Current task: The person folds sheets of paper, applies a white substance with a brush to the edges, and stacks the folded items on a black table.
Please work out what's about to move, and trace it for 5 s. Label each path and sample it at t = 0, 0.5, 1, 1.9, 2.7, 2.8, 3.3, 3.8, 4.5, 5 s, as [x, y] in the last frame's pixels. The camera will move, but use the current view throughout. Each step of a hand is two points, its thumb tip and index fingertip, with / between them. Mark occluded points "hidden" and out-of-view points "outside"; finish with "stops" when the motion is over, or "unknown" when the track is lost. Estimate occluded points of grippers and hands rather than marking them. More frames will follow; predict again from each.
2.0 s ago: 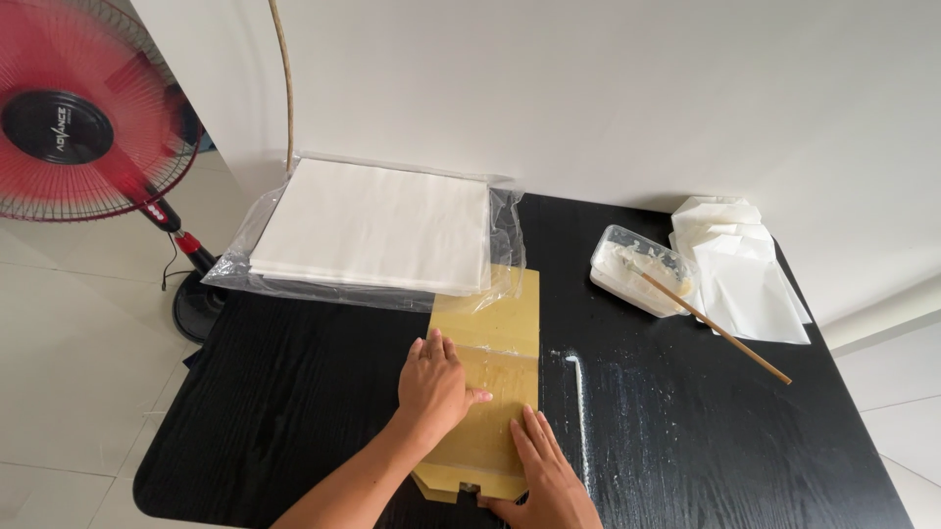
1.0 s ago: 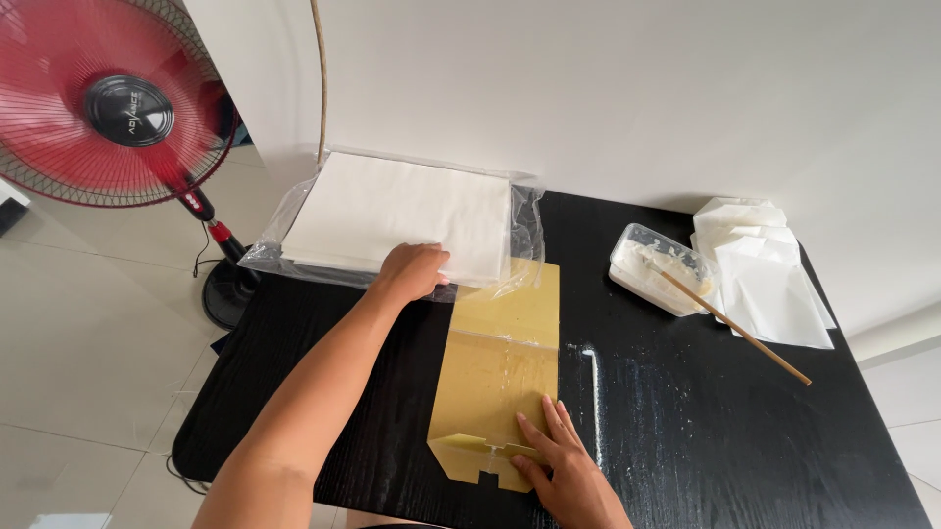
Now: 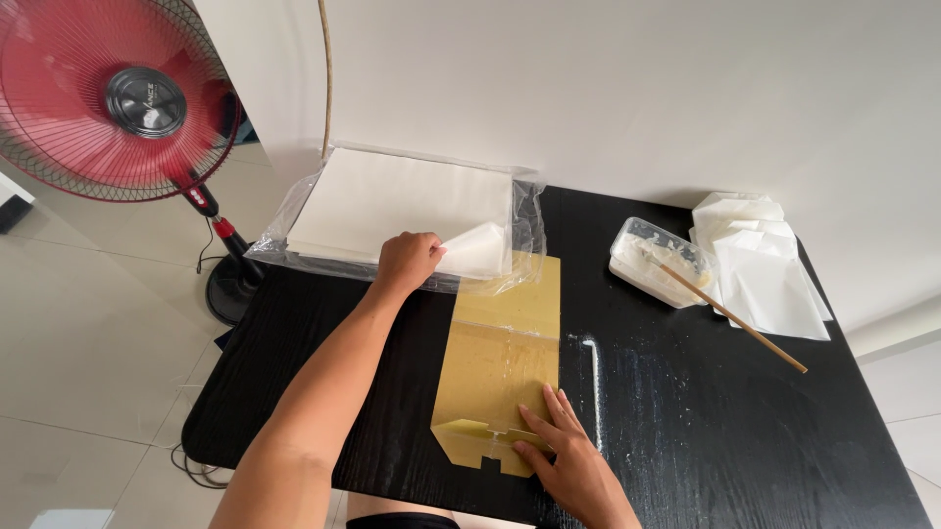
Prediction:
white paper sheet: [407, 209] [409, 208] [414, 212] [408, 208] [396, 265] [398, 279] [389, 281] [369, 340] [361, 384] [315, 380]
white paper sheet: hidden hidden hidden hidden [478, 304] [475, 327] [467, 327] [388, 259] [413, 202] [389, 211]
left hand: [440, 249]/[430, 258] [424, 243]/[423, 255] [473, 283]/[469, 252] [445, 257]/[429, 263] [434, 270]/[424, 274] [436, 289]/[424, 292] [418, 305]/[419, 315] [386, 389]/[409, 363] [326, 455]/[373, 412] [336, 403]/[317, 371]
right hand: [517, 444]/[520, 407] [517, 447]/[519, 413] [518, 448]/[520, 412] [520, 448]/[521, 414] [519, 448]/[520, 413] [521, 446]/[524, 412] [503, 333]/[531, 311] [491, 272]/[503, 276] [503, 202]/[509, 199] [453, 225]/[486, 188]

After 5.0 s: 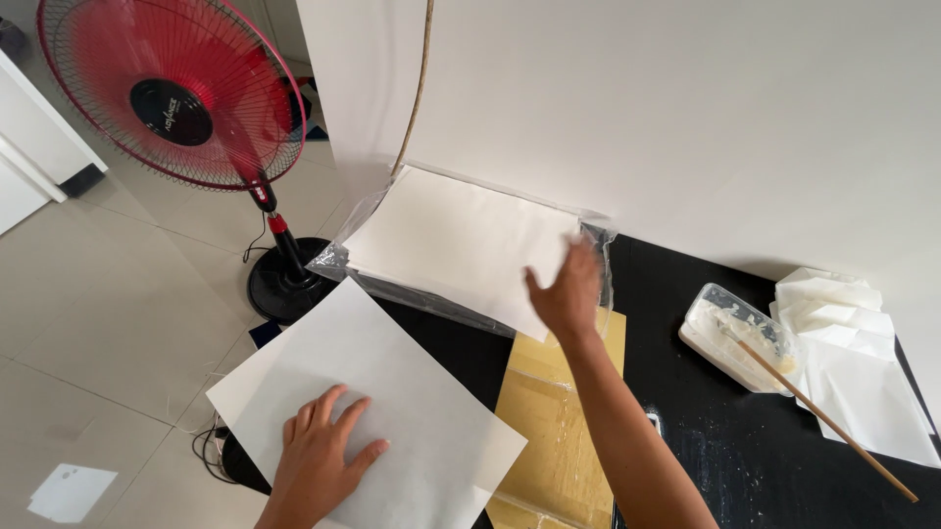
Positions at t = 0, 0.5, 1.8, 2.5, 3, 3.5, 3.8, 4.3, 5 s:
white paper sheet: [368, 416] [358, 422] [437, 493] [475, 480] [475, 471] stops
left hand: [383, 441]/[366, 402] [369, 450]/[354, 401] [471, 502]/[453, 440] outside/[476, 442] outside/[480, 438] stops
right hand: [526, 270]/[566, 236] [491, 279]/[517, 250] [597, 528]/[603, 519] outside outside/[573, 518] outside/[565, 500] outside/[574, 491] outside/[577, 490] outside/[577, 484]

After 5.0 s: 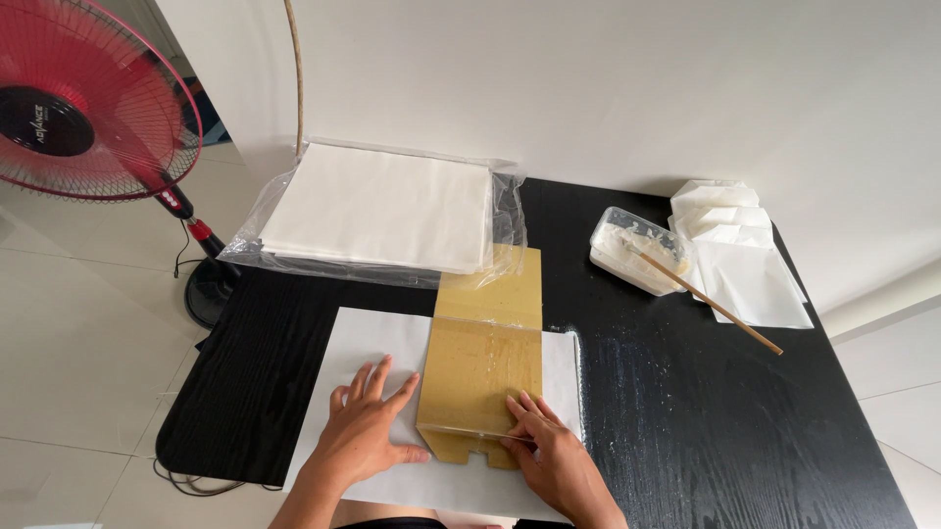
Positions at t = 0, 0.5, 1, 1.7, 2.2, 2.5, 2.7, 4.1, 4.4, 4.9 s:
yellow cardboard template: [485, 354] [487, 355] [486, 354] [488, 355] [488, 354] [487, 355] [488, 353] [496, 300] stops
white paper sheet: [412, 410] [415, 410] [415, 410] [415, 410] [414, 409] [408, 408] [408, 406] [493, 421] stops
left hand: [429, 458]/[415, 376] [429, 458]/[416, 377] [428, 457]/[415, 377] [430, 458]/[416, 376] [387, 523]/[403, 393] [349, 444]/[306, 371] [347, 398]/[282, 373] [496, 394]/[476, 344] [495, 396]/[472, 351] [506, 438]/[467, 375]
right hand: [507, 440]/[506, 401] [511, 443]/[512, 402] [517, 451]/[512, 403] [509, 444]/[510, 404] [499, 464]/[516, 452] [500, 462]/[510, 412] [498, 462]/[506, 437] [528, 414]/[537, 378] [534, 351]/[549, 323] [539, 350]/[556, 327]

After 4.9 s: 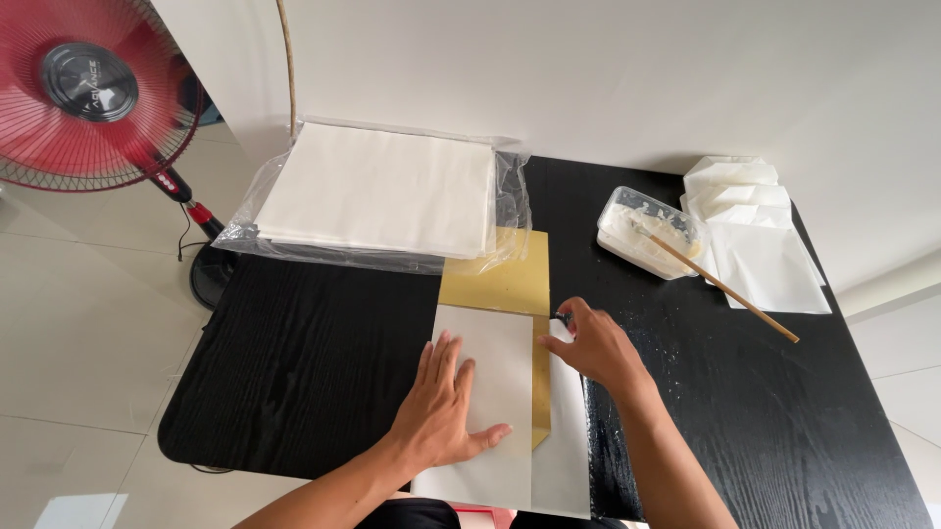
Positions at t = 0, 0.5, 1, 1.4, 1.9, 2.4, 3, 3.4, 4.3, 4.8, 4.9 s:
long wooden glue brush: [716, 282] [716, 282] [716, 282] [716, 282] [716, 282] [716, 282] [716, 282] [716, 282] [746, 263] [748, 274] [748, 276]
left hand: [508, 430]/[469, 365] [499, 492]/[478, 371] [512, 464]/[488, 377] [532, 423]/[537, 342] [534, 419]/[527, 337] [534, 424]/[526, 342] [534, 420]/[526, 338] [532, 386]/[539, 324] [532, 395]/[555, 356] stops
right hand: [542, 340]/[561, 316] [554, 382]/[577, 411] [513, 378]/[533, 403] [536, 394]/[532, 400] [546, 395]/[541, 361] [546, 359]/[541, 332] [539, 492]/[548, 403] [653, 385]/[663, 359] [757, 259]/[736, 256] [756, 272]/[737, 264] [752, 273]/[738, 266]

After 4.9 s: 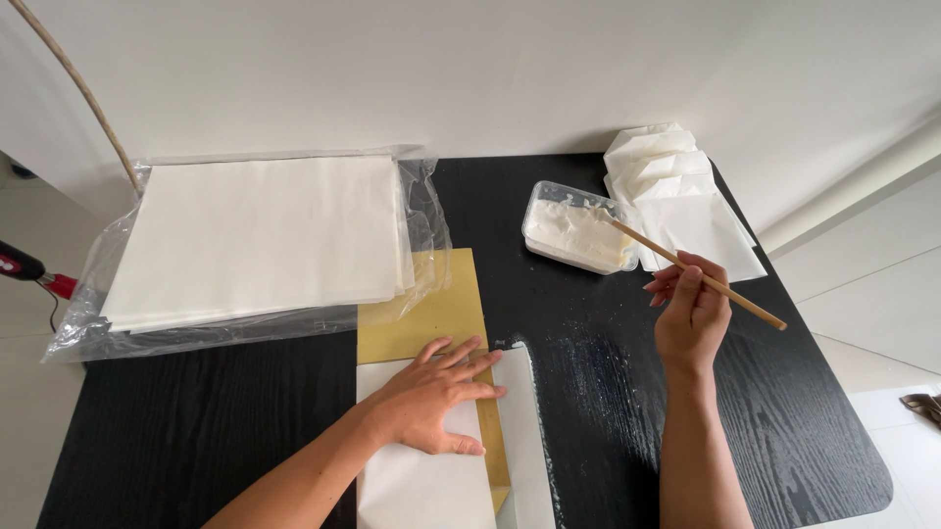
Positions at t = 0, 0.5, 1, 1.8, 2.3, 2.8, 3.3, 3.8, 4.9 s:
long wooden glue brush: [691, 270] [682, 271] [757, 274] [645, 287] [629, 287] [689, 307] [638, 377] [655, 381] [646, 387]
left hand: [483, 452]/[505, 393] [482, 451]/[505, 393] [484, 451]/[505, 391] [490, 445]/[511, 384] [491, 447]/[511, 381] [490, 454]/[501, 387] [490, 456]/[501, 388] [490, 455]/[501, 389] [493, 449]/[499, 360]
right hand: [695, 267]/[678, 260] [678, 272]/[665, 266] [780, 271]/[753, 271] [636, 285]/[626, 285] [610, 288]/[608, 298] [644, 309]/[629, 311] [584, 368]/[583, 375] [597, 366]/[595, 371] [600, 396]/[586, 413]

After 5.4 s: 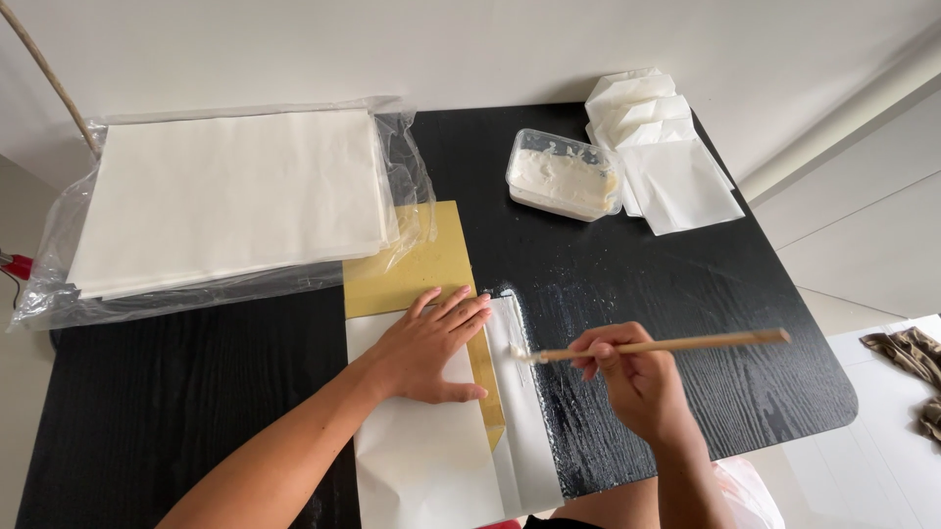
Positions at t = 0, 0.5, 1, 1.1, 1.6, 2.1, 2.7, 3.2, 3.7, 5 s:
long wooden glue brush: [650, 347] [703, 367] [699, 439] [693, 447] [718, 513] outside [705, 505] [706, 495] [716, 481] [756, 505]
left hand: [487, 394]/[489, 312] [486, 394]/[489, 312] [485, 391]/[489, 311] [484, 392]/[490, 312] [485, 392]/[491, 311] [485, 391]/[491, 311] [485, 392]/[491, 310] [485, 391]/[491, 311] [482, 393]/[508, 390] [484, 392]/[508, 390]
right hand: [595, 345]/[583, 347] [640, 377]/[628, 368] [633, 422]/[620, 413] [628, 430]/[613, 424] [650, 474]/[638, 471] [671, 503]/[653, 508] [631, 474]/[606, 472] [633, 463]/[607, 453] [647, 481]/[625, 486] [683, 482]/[652, 480]

